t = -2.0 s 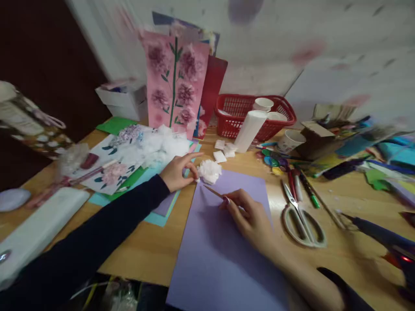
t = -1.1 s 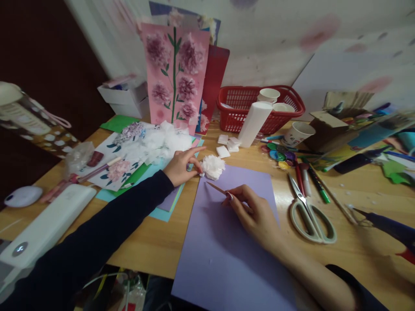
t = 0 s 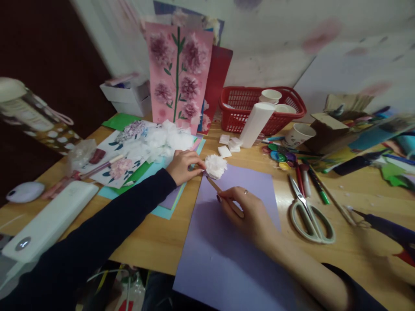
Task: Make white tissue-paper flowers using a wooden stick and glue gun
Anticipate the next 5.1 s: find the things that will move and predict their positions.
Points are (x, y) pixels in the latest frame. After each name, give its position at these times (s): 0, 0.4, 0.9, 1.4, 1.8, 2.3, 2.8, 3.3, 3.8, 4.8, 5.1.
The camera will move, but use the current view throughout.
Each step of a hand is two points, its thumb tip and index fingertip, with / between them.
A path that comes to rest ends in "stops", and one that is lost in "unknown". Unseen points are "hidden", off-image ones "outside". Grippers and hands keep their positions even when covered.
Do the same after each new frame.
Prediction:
wooden stick: (219, 191) (214, 192) (212, 189) (212, 189) (219, 195) (239, 190) (237, 193) (239, 188) (240, 191) (245, 187) (244, 191)
small white tissue piece: hidden hidden hidden hidden hidden hidden (171, 150) (177, 142) (208, 176) (208, 175) (208, 179)
left hand: (202, 169)/(204, 169) (203, 169)/(204, 171) (204, 169)/(204, 170) (203, 169)/(204, 171) (182, 151)/(191, 150) (169, 160)/(166, 155) (172, 153)/(170, 146) (175, 143)/(173, 135) (206, 178)/(206, 158) (205, 176)/(205, 154) (207, 180)/(210, 156)
right hand: (224, 199)/(220, 200) (217, 198)/(214, 200) (213, 196)/(212, 196) (213, 196)/(212, 196) (232, 205)/(223, 210) (255, 203)/(246, 204) (249, 202)/(240, 203) (253, 190)/(246, 199) (255, 183)/(242, 182) (258, 180)/(250, 179) (253, 183)/(244, 182)

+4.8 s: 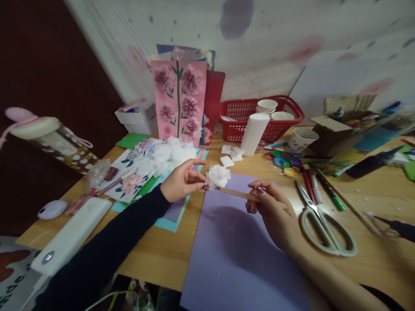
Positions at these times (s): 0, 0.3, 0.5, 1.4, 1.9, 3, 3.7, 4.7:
wooden stick: (246, 196) (246, 200) (247, 199) (242, 201) (242, 202) (233, 201) (223, 197) (227, 199)
left hand: (207, 187)/(207, 166) (210, 190)/(211, 168) (210, 186)/(211, 167) (203, 186)/(212, 170) (206, 184)/(213, 167) (205, 182)/(212, 165) (206, 183)/(214, 167) (196, 180)/(208, 172)
right hand: (258, 188)/(251, 188) (254, 191)/(246, 191) (254, 190)/(248, 190) (247, 197)/(243, 195) (244, 198)/(240, 196) (240, 201)/(240, 208) (228, 201)/(230, 207) (232, 199)/(233, 208)

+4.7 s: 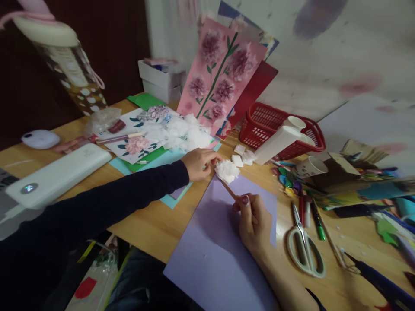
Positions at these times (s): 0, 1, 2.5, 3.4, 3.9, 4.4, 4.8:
wooden stick: (235, 196) (259, 185) (253, 200) (256, 200) (261, 201) (255, 201) (254, 200)
left hand: (207, 167)/(221, 164) (187, 143)/(187, 140) (224, 187)/(223, 183) (219, 188)/(226, 179) (220, 188)/(220, 184) stops
right hand: (241, 198)/(237, 205) (271, 200)/(255, 196) (267, 195)/(258, 192) (271, 197)/(264, 194) (277, 198)/(271, 196) (269, 198)/(263, 194) (267, 196)/(260, 194)

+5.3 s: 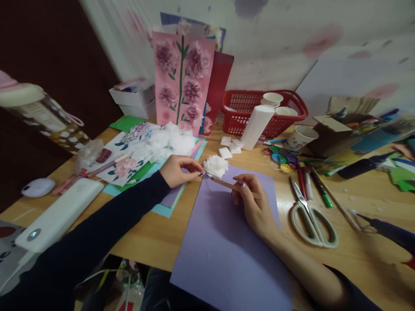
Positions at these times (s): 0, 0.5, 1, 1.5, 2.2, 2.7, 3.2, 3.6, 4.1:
wooden stick: (230, 186) (227, 182) (226, 185) (220, 187) (216, 187) stops
left hand: (199, 172)/(202, 171) (204, 175)/(205, 178) (204, 176)/(206, 177) (205, 172)/(209, 173) (206, 172)/(209, 173) (207, 186)/(204, 167) stops
right hand: (240, 181)/(236, 180) (236, 179)/(232, 181) (235, 181)/(231, 182) (225, 192)/(222, 184) (222, 195)/(219, 187) (222, 194)/(220, 186) (224, 197)/(220, 186) (224, 196)/(221, 186) (221, 195)/(216, 185)

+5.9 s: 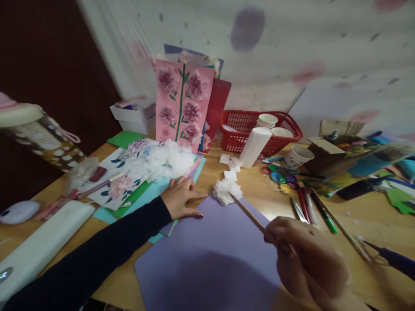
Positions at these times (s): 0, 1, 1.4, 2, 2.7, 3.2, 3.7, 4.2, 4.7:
wooden stick: (257, 223) (244, 211) (242, 213) (247, 216) (248, 213) (251, 216) (251, 215) (255, 216) (260, 210)
small white tissue piece: hidden (178, 170) (180, 169) (213, 204) (215, 204) (212, 211) (213, 210) (209, 201) (218, 193)
left hand: (202, 212)/(206, 194) (177, 169)/(177, 166) (180, 167)/(173, 167) (212, 205)/(207, 187) (213, 207)/(208, 188) (212, 212)/(210, 189) (213, 210)/(212, 189) (209, 206)/(207, 185) (216, 193)/(211, 173)
right hand: (281, 241)/(270, 238) (252, 227)/(243, 219) (252, 228)/(243, 221) (251, 214)/(239, 217) (255, 210)/(244, 213) (260, 208)/(253, 215) (258, 209)/(252, 217) (262, 209)/(255, 217) (265, 206)/(255, 210)

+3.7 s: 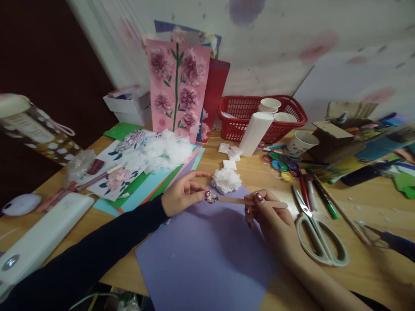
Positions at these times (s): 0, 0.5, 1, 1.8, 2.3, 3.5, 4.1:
wooden stick: (250, 202) (254, 203) (259, 197) (255, 189) (249, 192) (255, 190) (264, 194)
small white tissue piece: (211, 198) (207, 190) (216, 182) (219, 177) (218, 179) hidden hidden
left hand: (211, 198)/(210, 178) (206, 195)/(205, 174) (214, 181)/(209, 162) (213, 178)/(213, 161) (212, 178)/(215, 163) (212, 179)/(215, 163) (175, 144)/(175, 138)
right hand: (257, 196)/(251, 204) (261, 196)/(254, 204) (264, 193)/(254, 197) (257, 185)/(249, 188) (249, 190)/(243, 196) (259, 182)/(251, 190) (277, 177)/(259, 188)

